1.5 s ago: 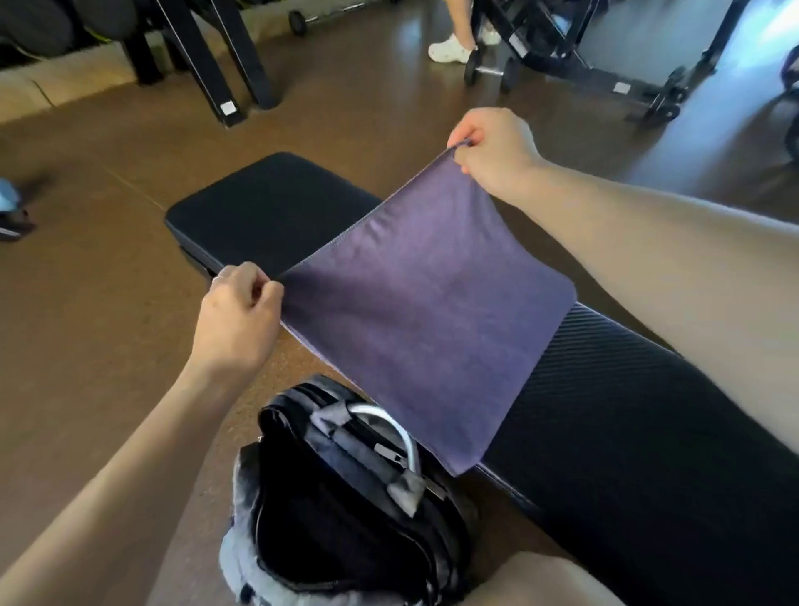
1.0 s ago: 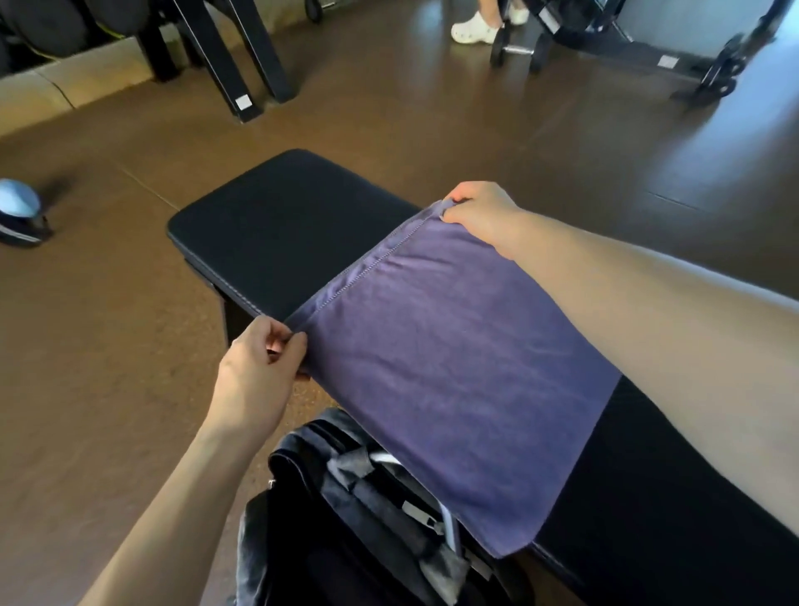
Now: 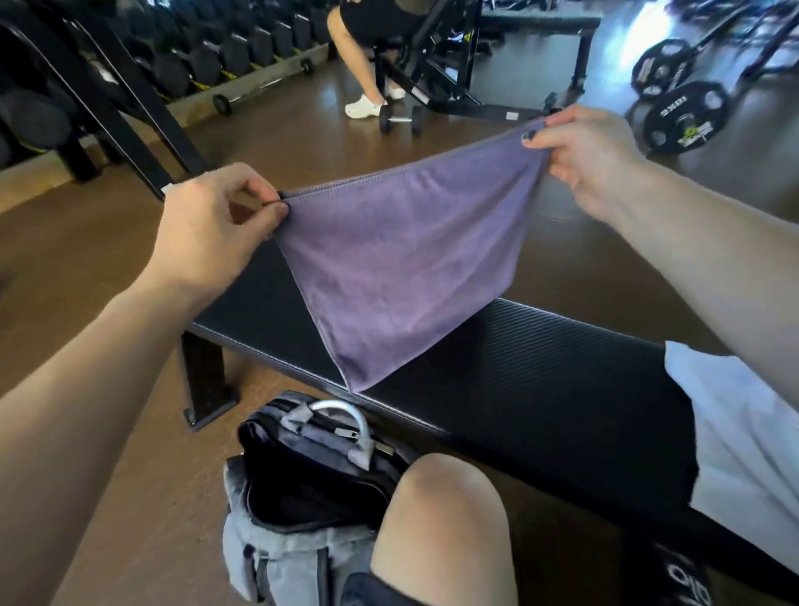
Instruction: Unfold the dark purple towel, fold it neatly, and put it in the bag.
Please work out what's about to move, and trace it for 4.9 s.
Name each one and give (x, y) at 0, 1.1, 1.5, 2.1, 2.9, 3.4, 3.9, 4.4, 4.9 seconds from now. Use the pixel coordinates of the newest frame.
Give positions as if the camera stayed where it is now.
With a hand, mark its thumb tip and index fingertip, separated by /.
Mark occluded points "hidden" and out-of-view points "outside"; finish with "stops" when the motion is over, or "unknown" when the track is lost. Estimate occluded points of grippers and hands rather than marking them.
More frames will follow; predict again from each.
dark purple towel: (406, 256) (566, 233) (576, 271) (538, 380) (511, 391) (514, 389) (509, 373) (523, 379) (513, 349)
left hand: (281, 205)/(276, 204) (447, 135)/(457, 129) (441, 247)/(452, 244) (394, 406)/(398, 411) (479, 317)/(471, 287) (470, 321)/(456, 290) (674, 507)/(636, 444) (637, 508)/(651, 481) (539, 410)/(544, 421)
right hand: (522, 152)/(542, 131) (729, 150)/(730, 131) (724, 309)/(715, 315) (632, 492)/(645, 496) (575, 341)/(579, 311) (590, 343)/(595, 317) (643, 334)/(655, 311) (645, 333)/(645, 317) (634, 296)/(634, 283)

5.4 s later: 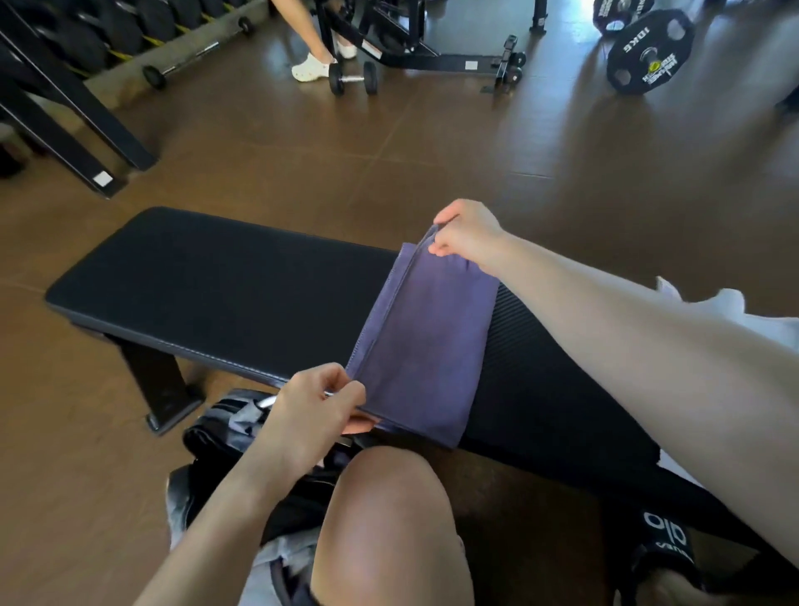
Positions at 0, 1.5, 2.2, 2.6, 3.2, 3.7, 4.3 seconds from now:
dark purple towel: (424, 340) (411, 346) (404, 345) (401, 345) (397, 345) (396, 321) (405, 339)
left hand: (359, 394)/(349, 410) (332, 398)/(321, 414) (322, 404)/(316, 419) (316, 404)/(311, 419) (315, 404)/(309, 413) (326, 387)/(316, 387) (332, 412)/(325, 397)
right hand: (443, 247)/(437, 235) (410, 238)/(410, 241) (406, 240)/(405, 227) (408, 239)/(408, 226) (393, 245)/(394, 228) (388, 408)/(391, 388) (460, 423)/(432, 391)

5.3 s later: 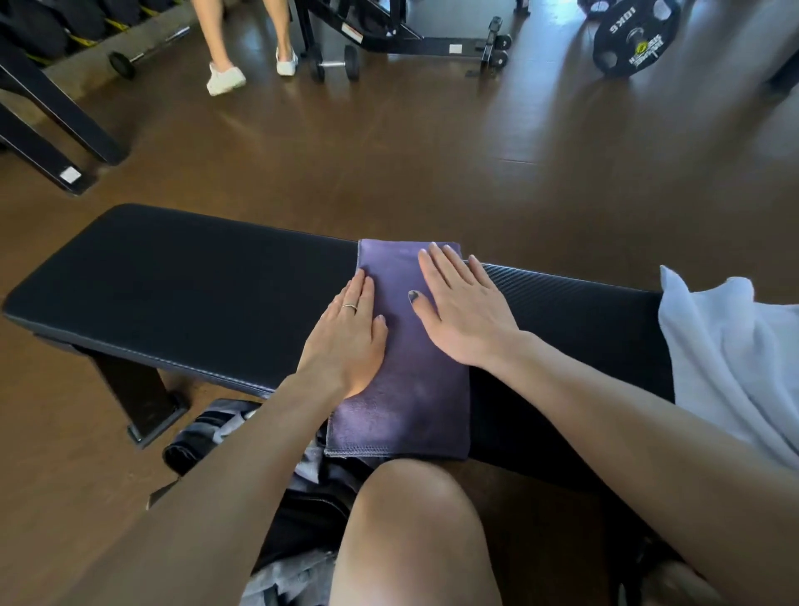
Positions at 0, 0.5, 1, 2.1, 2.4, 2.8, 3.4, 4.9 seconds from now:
dark purple towel: (404, 350) (405, 350) (404, 344) (406, 315) (407, 315) (408, 313) (404, 317) (403, 322)
left hand: (375, 312)/(363, 274) (378, 314)/(363, 272) (326, 480)/(360, 395) (347, 322)/(339, 340) (354, 328)/(339, 330) (340, 354)/(362, 344) (360, 368)/(361, 358) (349, 340)/(353, 328)
right hand: (420, 295)/(431, 254) (421, 298)/(421, 258) (452, 453)/(427, 396) (455, 335)/(469, 358) (453, 343)/(467, 322) (445, 356)/(457, 345) (462, 343)/(464, 348) (448, 322)/(444, 315)

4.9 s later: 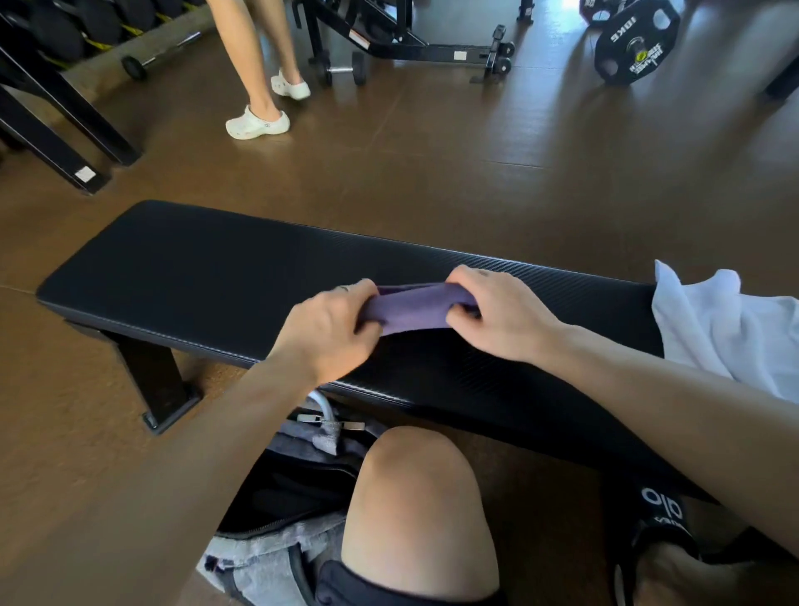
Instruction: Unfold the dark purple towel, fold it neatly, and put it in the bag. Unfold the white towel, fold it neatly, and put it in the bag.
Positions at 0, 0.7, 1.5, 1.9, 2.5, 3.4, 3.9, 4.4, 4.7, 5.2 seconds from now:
dark purple towel: (416, 307) (398, 340) (252, 451) hidden hidden hidden hidden hidden hidden hidden
white towel: (734, 335) (734, 335) (734, 335) (734, 335) (734, 335) outside (663, 363) (650, 366) (605, 377) (528, 352)
left hand: (366, 324)/(369, 313) (350, 327)/(336, 341) (214, 440)/(219, 399) (229, 480)/(220, 432) (517, 332)/(520, 320) (605, 285)/(602, 280) (408, 298)/(392, 266) (455, 376)/(451, 304) (420, 395)/(427, 303) (391, 312)/(370, 262)
right hand: (458, 307)/(453, 301) (443, 326)/(430, 324) (255, 461)/(254, 450) (277, 480)/(273, 472) (579, 337)/(557, 323) (672, 361)/(659, 313) (559, 411)/(538, 366) (521, 332)/(523, 329) (450, 297)/(448, 278) (380, 254)/(387, 265)

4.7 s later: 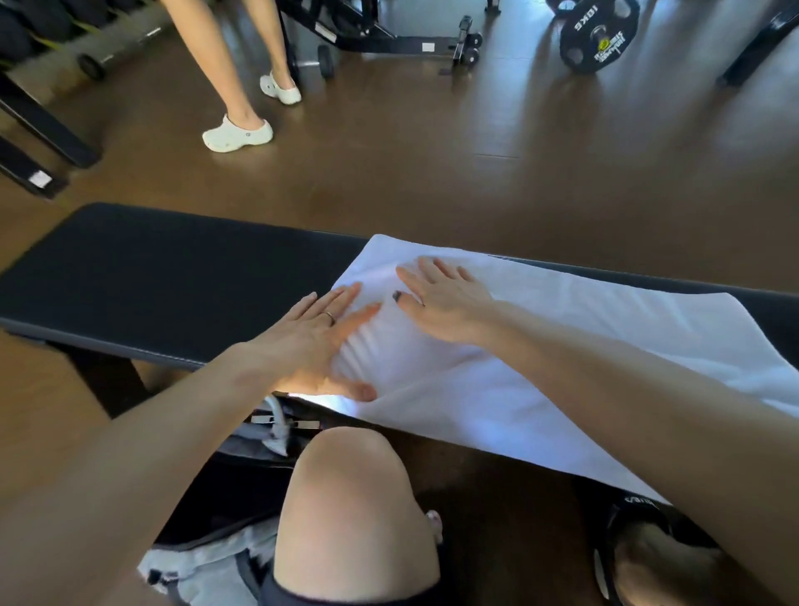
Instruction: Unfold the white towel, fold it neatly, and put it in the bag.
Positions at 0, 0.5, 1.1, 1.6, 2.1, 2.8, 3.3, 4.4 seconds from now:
white towel: (549, 362) (475, 338) (482, 343) (489, 337) (505, 333) (493, 336) (497, 343) (522, 350)
left hand: (372, 390)/(377, 297) (340, 308)/(321, 259) (383, 289)/(353, 237) (586, 359)/(570, 295) (579, 349)/(568, 295) (569, 319)/(548, 268) (503, 284)/(494, 253) (672, 415)/(665, 337)
right hand: (400, 290)/(400, 271) (331, 249)/(341, 260) (418, 229)/(412, 207) (662, 319)/(662, 320) (665, 293)/(675, 288) (707, 286)/(702, 263) (608, 283)/(600, 258) (720, 392)/(728, 348)

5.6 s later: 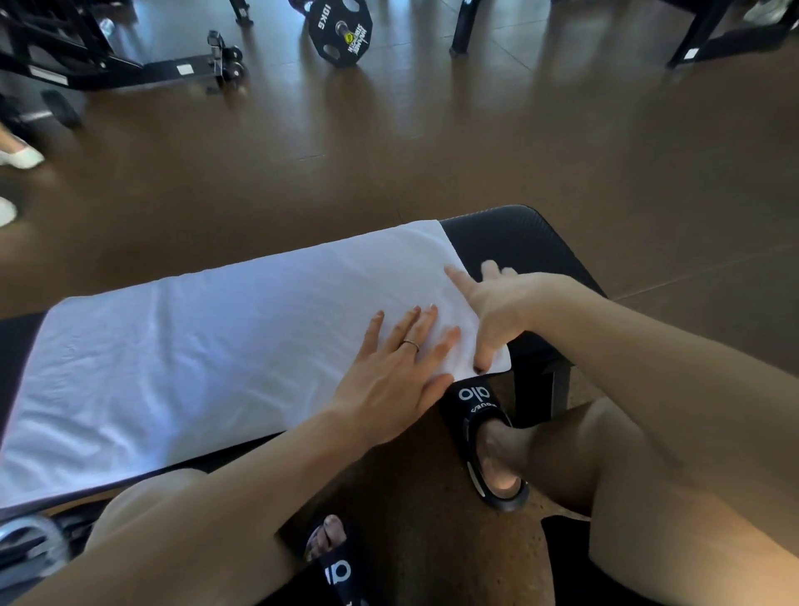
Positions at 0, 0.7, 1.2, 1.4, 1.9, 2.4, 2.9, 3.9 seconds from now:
left hand: (444, 373)/(451, 322) (367, 289)/(351, 254) (200, 291)/(186, 269) (170, 287)/(161, 266) (91, 320)/(82, 296) (108, 376)/(109, 334) (127, 371)/(115, 324) (441, 384)/(451, 356)
right hand: (485, 369)/(446, 266) (387, 245)/(386, 218) (343, 252)/(355, 227) (262, 275)/(262, 246) (266, 278)/(265, 250) (195, 354)/(190, 317) (270, 303)/(270, 266) (416, 223)/(429, 221)

